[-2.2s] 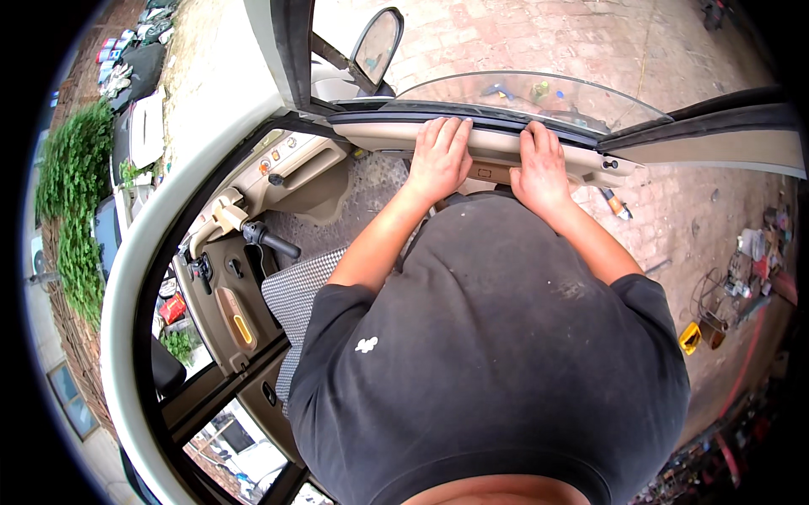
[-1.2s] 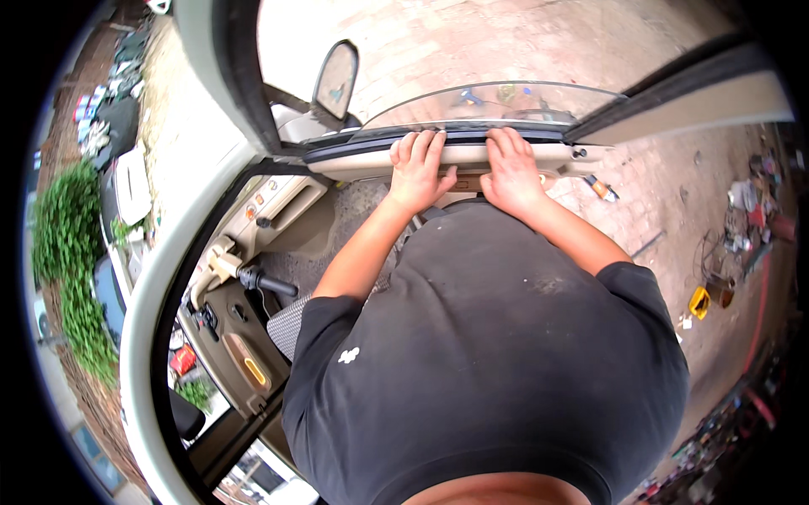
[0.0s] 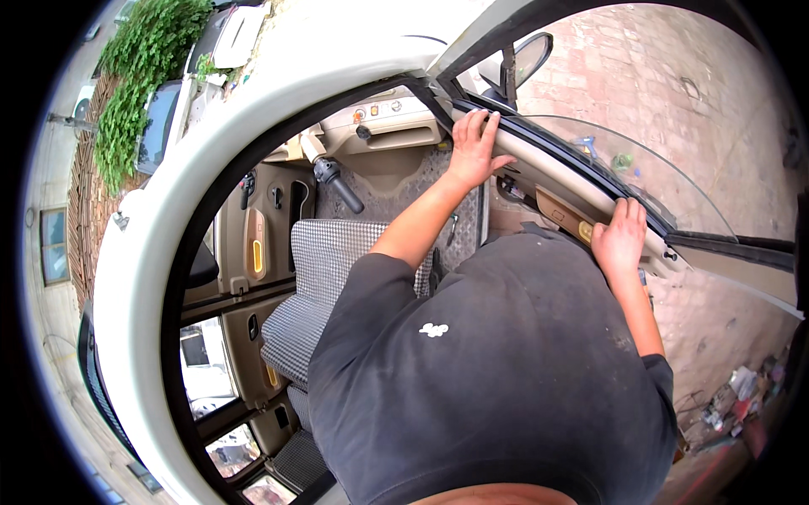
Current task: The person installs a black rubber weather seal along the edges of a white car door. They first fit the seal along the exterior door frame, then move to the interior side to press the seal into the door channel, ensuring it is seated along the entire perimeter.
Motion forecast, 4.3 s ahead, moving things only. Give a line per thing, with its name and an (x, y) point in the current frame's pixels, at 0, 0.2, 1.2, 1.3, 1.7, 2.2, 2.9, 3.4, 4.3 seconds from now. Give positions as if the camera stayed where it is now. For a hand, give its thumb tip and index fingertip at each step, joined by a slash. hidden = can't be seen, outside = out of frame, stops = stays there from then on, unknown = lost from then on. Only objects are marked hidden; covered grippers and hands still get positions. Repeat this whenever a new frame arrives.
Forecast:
left hand: (511, 160)/(494, 114) (485, 124)/(455, 104) (472, 112)/(453, 106) (495, 127)/(474, 110) (510, 131)/(512, 126) (511, 133)/(514, 124) (469, 125)/(456, 111) (466, 119)/(454, 110) (468, 112)/(458, 108)
right hand: (606, 223)/(618, 206) (601, 220)/(614, 206) (544, 185)/(560, 172) (548, 186)/(562, 170) (546, 189)/(560, 172) (548, 187)/(562, 173) (506, 159)/(528, 151) (477, 147)/(504, 148) (489, 158)/(507, 142)

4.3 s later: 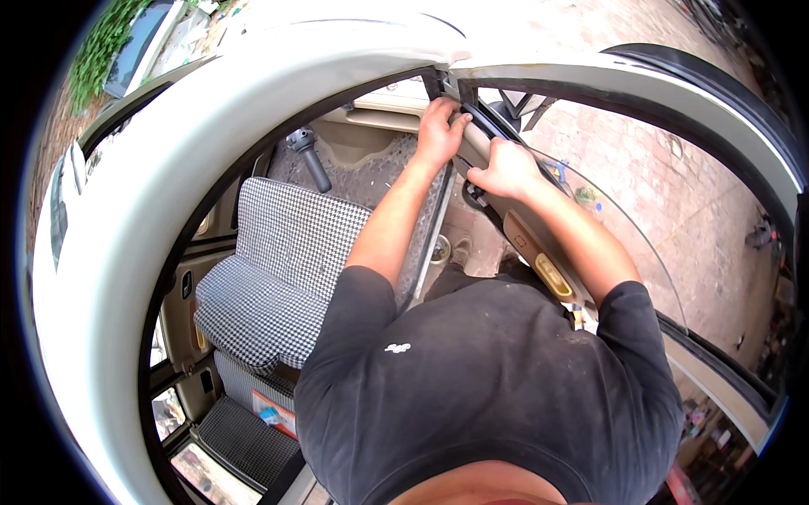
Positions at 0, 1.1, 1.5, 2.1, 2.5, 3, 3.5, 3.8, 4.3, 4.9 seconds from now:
left hand: (468, 116)/(459, 109) (478, 105)/(446, 105) (477, 98)/(448, 104) (489, 109)/(454, 110) (488, 113)/(454, 114) (474, 113)/(458, 113) (474, 113)/(458, 113) (475, 115)/(460, 113) (485, 110)/(459, 112) (482, 110)/(456, 112)
right hand: (478, 172)/(499, 160) (482, 175)/(499, 158) (482, 176)/(499, 157) (484, 176)/(500, 158) (485, 177)/(501, 160) (482, 176)/(495, 156) (479, 177)/(493, 151) (480, 178)/(492, 150) (479, 178)/(493, 150) (468, 216)/(482, 204)

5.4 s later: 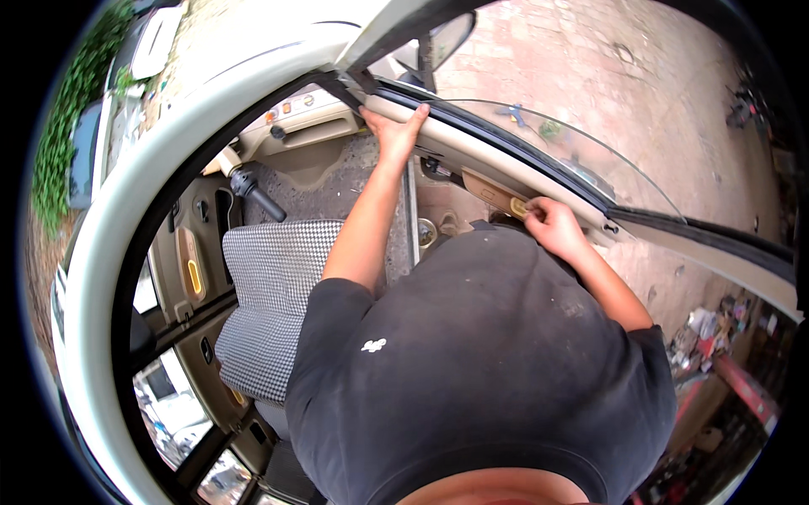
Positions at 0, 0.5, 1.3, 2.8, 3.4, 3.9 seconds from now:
beige door trim panel: (497, 173) (517, 181) (514, 179) (508, 179) (499, 169) (499, 172)
left hand: (423, 107)/(360, 104) (483, 151)/(426, 94) (476, 138)/(433, 86) (496, 151)/(444, 115) (404, 99)/(368, 104) (391, 92)/(357, 100)
right hand: (528, 217)/(528, 210) (605, 226)/(640, 234) (594, 206)/(641, 215) (594, 205)/(639, 203) (605, 222)/(631, 215) (605, 226)/(633, 217)

